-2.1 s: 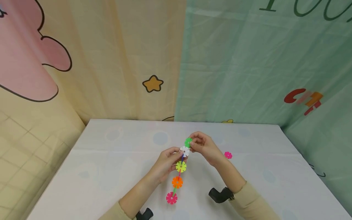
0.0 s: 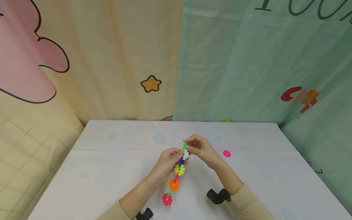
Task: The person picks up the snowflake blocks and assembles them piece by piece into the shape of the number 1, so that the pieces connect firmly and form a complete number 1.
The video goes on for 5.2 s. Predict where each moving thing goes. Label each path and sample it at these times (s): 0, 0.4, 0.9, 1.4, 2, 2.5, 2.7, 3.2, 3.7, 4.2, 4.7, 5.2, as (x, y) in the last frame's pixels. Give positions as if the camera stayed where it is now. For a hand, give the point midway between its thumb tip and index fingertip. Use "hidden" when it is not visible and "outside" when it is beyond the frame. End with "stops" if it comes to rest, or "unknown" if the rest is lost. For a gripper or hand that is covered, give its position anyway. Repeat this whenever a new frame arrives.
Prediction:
pink snowflake block: (227, 153) (227, 153) (227, 153) (227, 153) (227, 153) (227, 153) (227, 153) (226, 152) (226, 152) (220, 151) (209, 147) (198, 142)
right hand: (184, 146) (183, 146) (183, 148) (187, 145) (212, 143) (227, 145) (228, 148) (225, 153) (226, 154) (219, 150) (209, 147) (198, 142)

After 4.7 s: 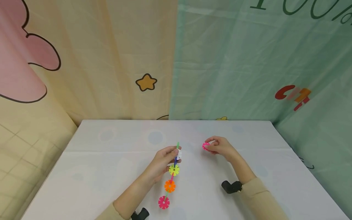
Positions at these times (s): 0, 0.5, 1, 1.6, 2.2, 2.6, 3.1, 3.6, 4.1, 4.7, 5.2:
pink snowflake block: (206, 146) (195, 141) (188, 140) (185, 140) (182, 142) (181, 142) (180, 140) (181, 142) (179, 140) (180, 144) (180, 143)
right hand: (205, 145) (194, 141) (186, 138) (183, 139) (180, 141) (180, 141) (180, 139) (180, 141) (180, 140) (179, 143) (179, 144)

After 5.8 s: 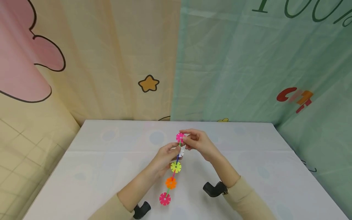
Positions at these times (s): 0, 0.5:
multicolored snowflake block chain: (174, 175) (174, 157)
green snowflake block: (180, 144) (170, 129)
pink snowflake block: (180, 137) (167, 123)
left hand: (179, 146) (170, 132)
right hand: (180, 136) (175, 159)

